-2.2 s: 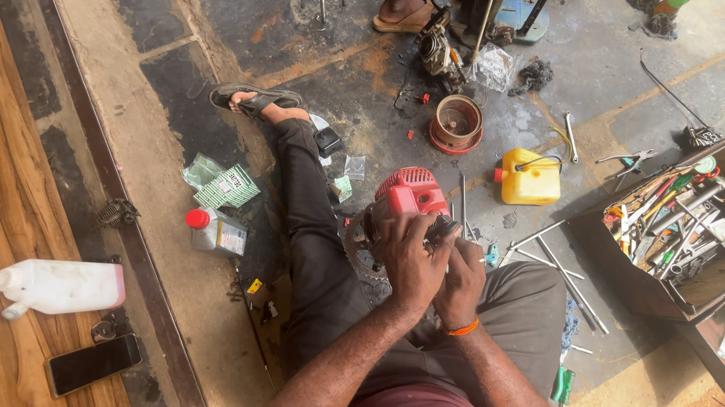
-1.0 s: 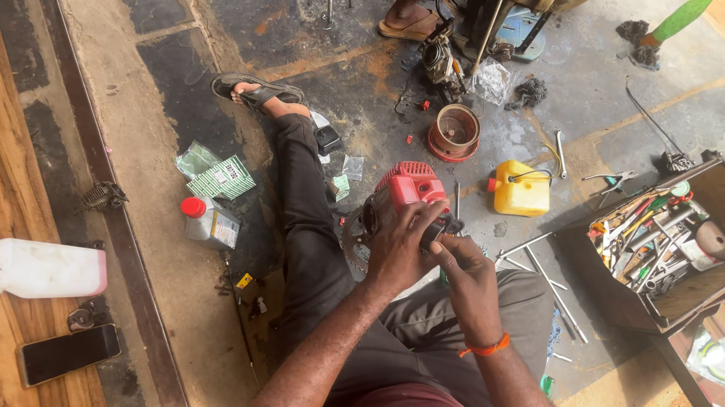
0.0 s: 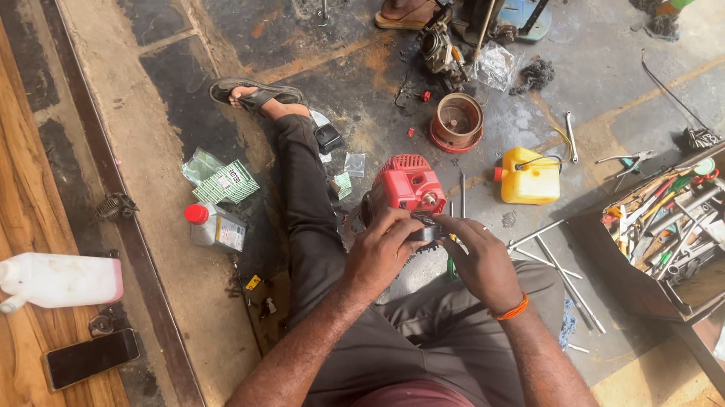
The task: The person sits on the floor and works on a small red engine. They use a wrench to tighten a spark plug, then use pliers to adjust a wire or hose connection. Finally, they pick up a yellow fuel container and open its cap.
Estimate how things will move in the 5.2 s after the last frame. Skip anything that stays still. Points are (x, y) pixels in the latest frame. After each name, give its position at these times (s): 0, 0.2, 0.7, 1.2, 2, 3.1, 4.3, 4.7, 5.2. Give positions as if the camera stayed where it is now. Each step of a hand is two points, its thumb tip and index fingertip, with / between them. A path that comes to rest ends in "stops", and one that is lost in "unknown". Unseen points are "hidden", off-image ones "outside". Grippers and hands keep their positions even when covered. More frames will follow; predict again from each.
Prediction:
black electrical tape roll: (424, 232) (429, 231) (441, 227) (464, 224) (450, 231) (444, 230) (463, 227) (458, 220) (446, 214)
left hand: (422, 247)/(418, 227) (431, 246)/(432, 221) (436, 255)/(434, 210) (444, 244)/(440, 213) (456, 232)/(441, 208) (455, 240)/(431, 185) (452, 251)/(442, 224) (449, 253)/(439, 227) (446, 252)/(439, 223)
right hand: (439, 244)/(437, 217) (435, 247)/(438, 221) (450, 237)/(447, 212) (468, 218)/(466, 208) (442, 241)/(435, 252) (455, 263)/(443, 231) (465, 227)/(467, 217) (457, 226)/(451, 218) (474, 240)/(472, 219)

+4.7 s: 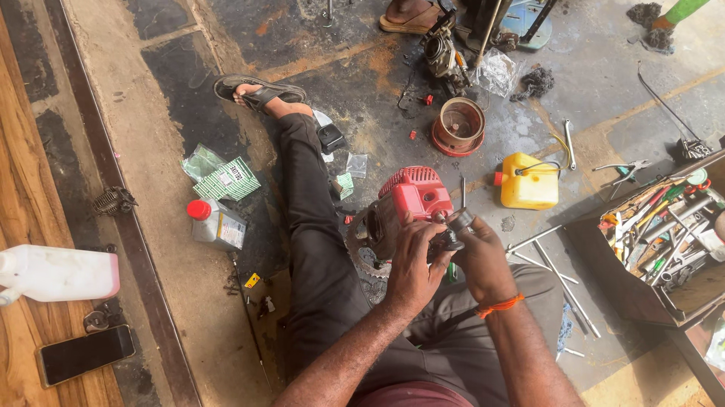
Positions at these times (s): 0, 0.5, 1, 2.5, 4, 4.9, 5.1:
black electrical tape roll: (459, 220) (448, 214) (439, 216) (448, 224) (434, 259) (433, 243) (427, 248)
left hand: (450, 253)/(441, 227) (448, 251)/(441, 222) (439, 248)/(433, 225) (440, 235)/(452, 245) (428, 284)/(432, 267) (447, 220)/(434, 219) (439, 227)/(416, 231)
right hand: (458, 226)/(452, 218) (475, 240)/(475, 219) (434, 263)/(450, 234) (447, 242)/(459, 230) (440, 266)/(440, 248) (432, 271)/(445, 249) (435, 270)/(444, 247)

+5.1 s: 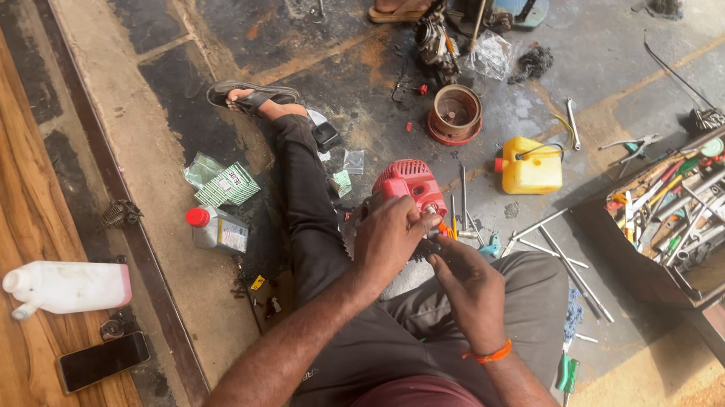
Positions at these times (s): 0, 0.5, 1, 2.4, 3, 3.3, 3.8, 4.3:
black electrical tape roll: (423, 241) (431, 226) (429, 236) (432, 236) (436, 231) (421, 242) (416, 247) (429, 227)
left hand: (434, 218)/(412, 224) (429, 245)/(437, 241) (424, 255)/(420, 251) (428, 252)/(428, 248) (437, 216)/(423, 220) (413, 238)/(414, 234) (414, 226)/(419, 246) (420, 219)/(406, 226)
right hand: (432, 262)/(440, 239) (444, 248)/(444, 238) (442, 250)/(440, 238) (449, 248)/(446, 234) (432, 266)/(433, 236) (437, 252)/(436, 234) stops

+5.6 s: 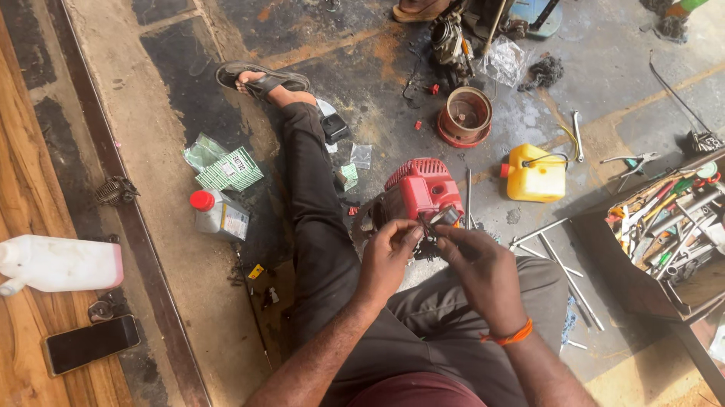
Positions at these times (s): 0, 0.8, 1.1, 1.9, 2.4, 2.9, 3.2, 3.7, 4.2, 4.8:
black electrical tape roll: (446, 217) (429, 233) (423, 240) (440, 212) (457, 222) (447, 245) (444, 249) (461, 362) hidden hidden
left hand: (421, 233)/(421, 230) (424, 233)/(428, 224) (416, 223)/(421, 236) (432, 241)/(440, 210) (427, 229)/(432, 207) (434, 228)/(439, 222) (433, 231)/(436, 227) (419, 224)/(421, 229) (415, 235)/(431, 219) (414, 230)/(427, 218)
right hand: (442, 247)/(443, 230) (425, 230)/(423, 216) (453, 238)/(446, 223) (451, 230)/(449, 223) (445, 227)/(445, 203) (448, 243)/(439, 238) (445, 250)/(432, 247) (475, 365)/(461, 360) (549, 324)/(554, 326) (432, 245)/(435, 235)

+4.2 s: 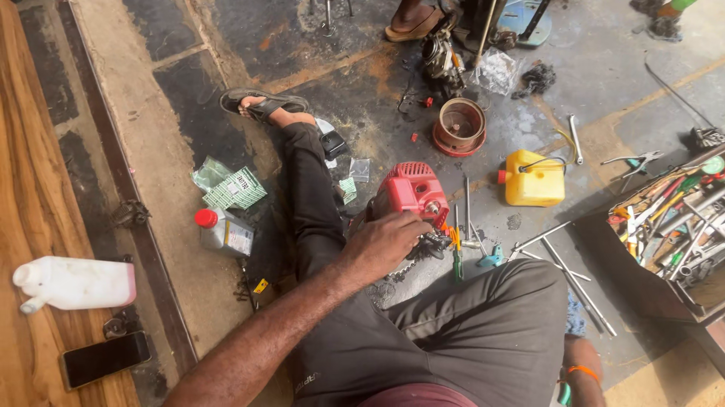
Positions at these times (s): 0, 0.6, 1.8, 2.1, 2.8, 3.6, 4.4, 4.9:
small red engine: (409, 206) (409, 206) (409, 206) (417, 216) (413, 217) (409, 187) (414, 214) (421, 236)
long metal socket wrench: (468, 208) (468, 208) (468, 208) (468, 208) (468, 208) (468, 208) (468, 208) (468, 189)
left hand: (415, 244)/(430, 227) (414, 239)/(425, 227) (428, 180)/(418, 160) (428, 187)/(429, 173) (413, 163)/(414, 191) (406, 140)/(406, 161) (428, 206)/(409, 171) (410, 282)/(423, 196)
right hand: (564, 334)/(569, 336) (431, 253)/(435, 244) (444, 238)/(456, 230) (443, 235)/(453, 227) (439, 178)/(426, 194) (427, 154)/(418, 172) (470, 236)/(478, 236) (458, 225)/(465, 227)

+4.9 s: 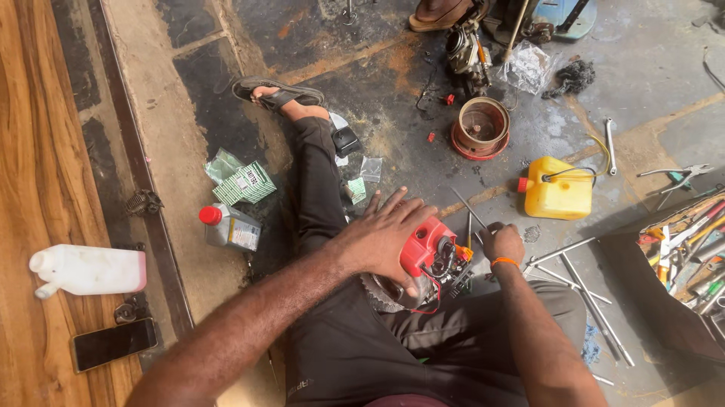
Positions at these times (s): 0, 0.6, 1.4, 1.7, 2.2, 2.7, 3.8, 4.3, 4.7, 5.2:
long metal socket wrench: (471, 211) (620, 350) outside hidden hidden hidden hidden hidden hidden (497, 254)
left hand: (410, 299)/(430, 207) (438, 283)/(420, 197) (439, 286)/(416, 193) (437, 287)/(417, 197) (435, 290)/(418, 203) (430, 290)/(417, 212) (432, 285)/(420, 195) (424, 285)/(413, 199) (422, 282)/(413, 199) (427, 286)/(454, 222)
right hand: (479, 228)/(487, 230) (588, 280)/(563, 270) (541, 330)/(518, 320) (569, 312)/(548, 303) (550, 302)/(539, 300) (645, 314)/(621, 301) (534, 300)/(512, 306) (643, 314)/(615, 308) (543, 301)/(526, 300) (488, 236)/(499, 238)

